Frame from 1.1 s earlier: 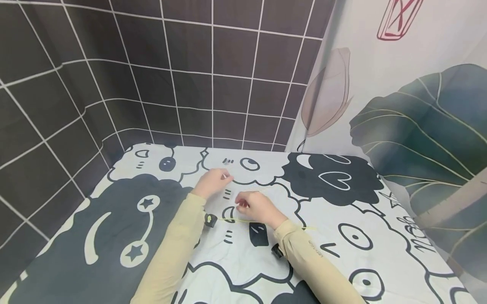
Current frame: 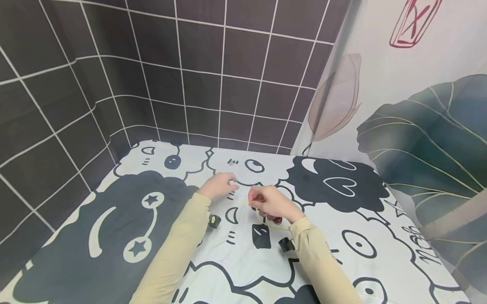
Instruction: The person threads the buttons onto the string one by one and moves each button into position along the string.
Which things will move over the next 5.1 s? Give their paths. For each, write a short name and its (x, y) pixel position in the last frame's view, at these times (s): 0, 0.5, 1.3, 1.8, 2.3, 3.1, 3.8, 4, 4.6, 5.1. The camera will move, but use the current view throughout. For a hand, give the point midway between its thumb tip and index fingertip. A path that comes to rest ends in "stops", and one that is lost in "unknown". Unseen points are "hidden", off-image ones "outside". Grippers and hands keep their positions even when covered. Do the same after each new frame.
yellow string: (264, 220) (276, 227) (278, 224) (278, 220) (280, 220) (279, 220) (278, 220) (278, 221) (275, 219) (273, 219)
bright red button: hidden (255, 204) (255, 194) (259, 185) (261, 185) (263, 186) (265, 187) (265, 187) (267, 186) (269, 189)
left hand: (241, 185) (259, 203) (261, 198) (265, 186) (266, 187) (267, 189) (269, 188) (268, 187) (268, 188) (266, 190)
right hand: (253, 205) (269, 197) (274, 196) (274, 190) (275, 188) (275, 187) (274, 188) (273, 189) (272, 188) (275, 192)

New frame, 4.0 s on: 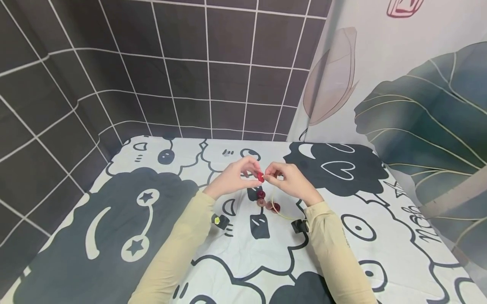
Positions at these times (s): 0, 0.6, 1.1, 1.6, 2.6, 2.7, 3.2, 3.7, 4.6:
yellow string: (275, 210) (273, 209) (270, 209) (275, 205) (266, 197) (266, 197) (262, 197) (263, 202) (265, 202)
bright red button: (260, 177) (262, 176) (264, 180) (275, 198) (290, 201) (291, 201) (297, 204) stops
left hand: (263, 177) (264, 178) (261, 181) (244, 190) (219, 189) (219, 189) (218, 190) (227, 184) (254, 176)
right hand: (268, 179) (268, 178) (271, 181) (283, 198) (301, 206) (302, 207) (308, 209) (307, 201) (261, 175)

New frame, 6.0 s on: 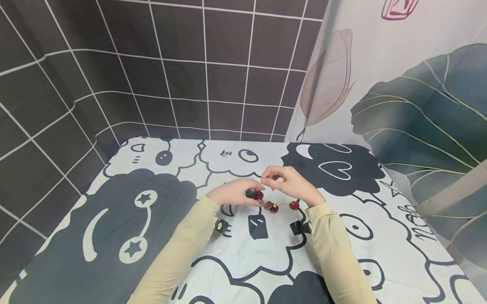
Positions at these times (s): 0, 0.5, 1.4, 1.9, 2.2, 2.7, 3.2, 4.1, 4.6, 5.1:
yellow string: (273, 203) (273, 203) (274, 204) (279, 204) (280, 204) (279, 203) (278, 205) (274, 205) (273, 202) (278, 189)
pale pink button: (259, 203) (259, 203) (256, 199) (251, 185) (254, 181) (256, 181) (258, 182) (259, 179) (261, 178) (267, 174)
left hand: (265, 198) (264, 208) (260, 204) (256, 189) (257, 184) (258, 184) (261, 185) (259, 183) (257, 182) (248, 183)

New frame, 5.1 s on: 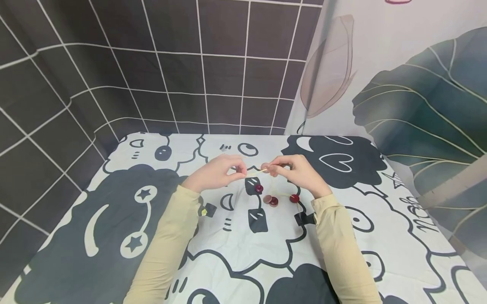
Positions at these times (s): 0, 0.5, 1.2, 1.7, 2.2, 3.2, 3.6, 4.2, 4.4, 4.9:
yellow string: (277, 182) (270, 174) (262, 179) (262, 183) (262, 187) (265, 192) (271, 191) (275, 192) stops
pale pink button: (266, 168) (272, 174) (289, 187) (294, 197) stops
left hand: (247, 177) (232, 171) (228, 169) (229, 169) (232, 170) (252, 170) (257, 169) (268, 200) (266, 200) (259, 198)
right hand: (270, 168) (279, 177) (294, 188) (301, 197) (300, 183) (258, 172) (263, 176) (265, 182) stops

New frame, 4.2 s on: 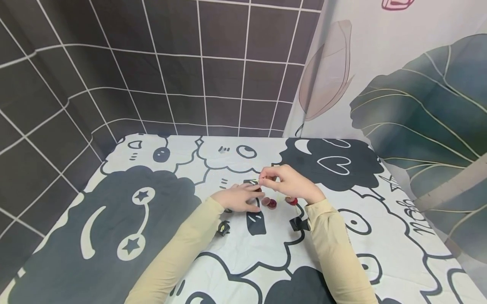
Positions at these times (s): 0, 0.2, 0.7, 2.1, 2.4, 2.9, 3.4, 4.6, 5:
dark red button: (257, 190) (256, 190) (251, 196) (247, 179) (247, 174) (250, 177) (253, 180) stops
left hand: (266, 203) (264, 202) (257, 200) (252, 182) (252, 179) (253, 180) (255, 182) stops

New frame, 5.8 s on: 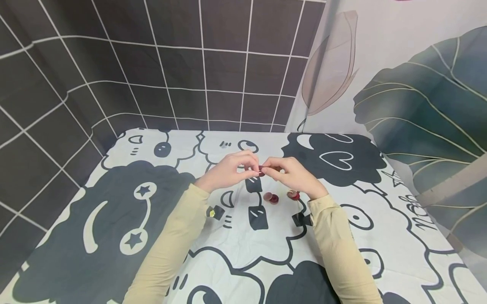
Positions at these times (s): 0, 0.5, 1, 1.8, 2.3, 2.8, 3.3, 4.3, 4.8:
yellow string: (279, 191) (279, 187) (281, 181) (275, 174) (271, 180) (271, 177) (272, 175) (269, 177) (267, 183)
dark red button: (261, 171) (260, 168) (265, 165) (267, 169) (269, 179) (278, 181) (285, 183) (288, 192) (288, 192)
left hand: (261, 175) (258, 174) (257, 173) (250, 168) (248, 166) stops
right hand: (266, 173) (268, 171) (272, 168) (274, 172) (276, 181) (285, 183) (293, 185) (299, 188) (289, 178)

